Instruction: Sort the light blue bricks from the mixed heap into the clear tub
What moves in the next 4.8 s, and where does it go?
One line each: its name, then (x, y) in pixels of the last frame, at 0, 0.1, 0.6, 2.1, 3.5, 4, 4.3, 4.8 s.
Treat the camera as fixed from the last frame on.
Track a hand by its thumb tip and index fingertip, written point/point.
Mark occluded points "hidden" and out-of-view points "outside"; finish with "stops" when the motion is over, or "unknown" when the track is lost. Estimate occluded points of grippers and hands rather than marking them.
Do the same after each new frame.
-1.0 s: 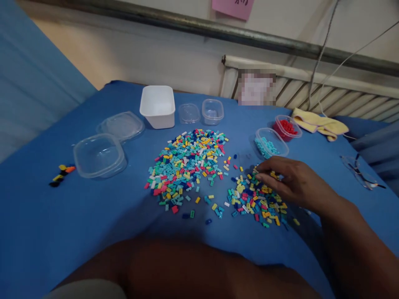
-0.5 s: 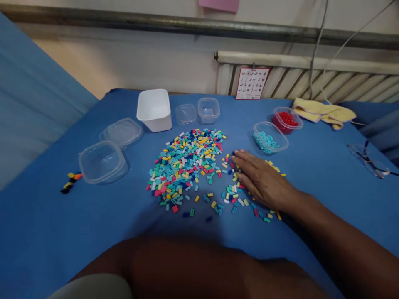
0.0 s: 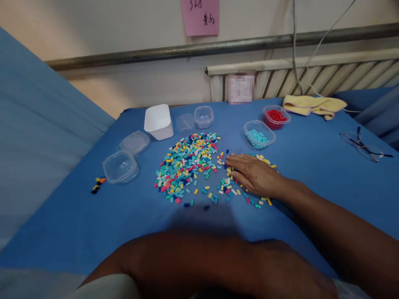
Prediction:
smaller heap of mixed bricks: (247, 183) (246, 184) (250, 172) (257, 178) stops
left hand: outside outside (224, 182)/(226, 182) (223, 194)/(232, 188) (260, 136)/(260, 136) (263, 151)/(263, 154) (278, 174)/(274, 175) (272, 179)/(271, 177)
right hand: (232, 175)/(225, 166) (234, 174)/(228, 169) (233, 200)/(240, 199) (208, 280)/(222, 267) (213, 273)/(220, 261) (209, 269)/(219, 257) (210, 266)/(220, 256) (211, 267)/(222, 259)

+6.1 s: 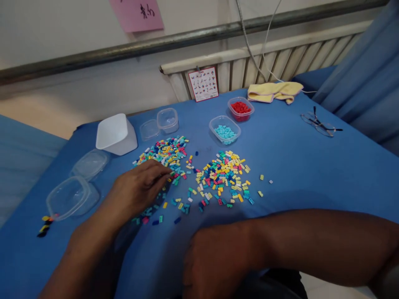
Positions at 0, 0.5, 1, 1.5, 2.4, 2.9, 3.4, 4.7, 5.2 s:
light blue brick: hidden hidden hidden hidden hidden (181, 179) (207, 134) hidden hidden
left hand: (173, 178)/(175, 175) (164, 187)/(168, 184) (173, 193)/(176, 193) (154, 199)/(162, 197) (163, 205)/(166, 208) (178, 178)/(182, 179) (203, 139)/(208, 136) (176, 180)/(189, 176) (183, 180)/(187, 182)
right hand: outside outside/(204, 297) outside/(204, 298) outside outside outside/(201, 297) outside/(198, 288) outside/(200, 291) outside/(200, 291)

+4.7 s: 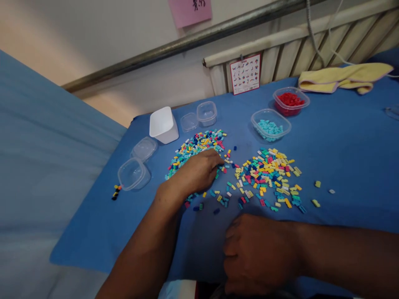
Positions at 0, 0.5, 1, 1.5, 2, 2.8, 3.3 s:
light blue brick: hidden hidden (223, 150) (266, 112) hidden hidden hidden
left hand: (215, 168)/(226, 166) (221, 168)/(224, 171) (227, 151)/(223, 149) (263, 118)/(264, 117) (228, 157)/(230, 157) (236, 155)/(234, 158) (246, 130)/(245, 133)
right hand: (223, 296)/(237, 277) (224, 298)/(237, 277) (224, 295)/(237, 275) (225, 290)/(236, 271) (224, 285)/(237, 267) (224, 284)/(235, 266) (225, 284)/(237, 264)

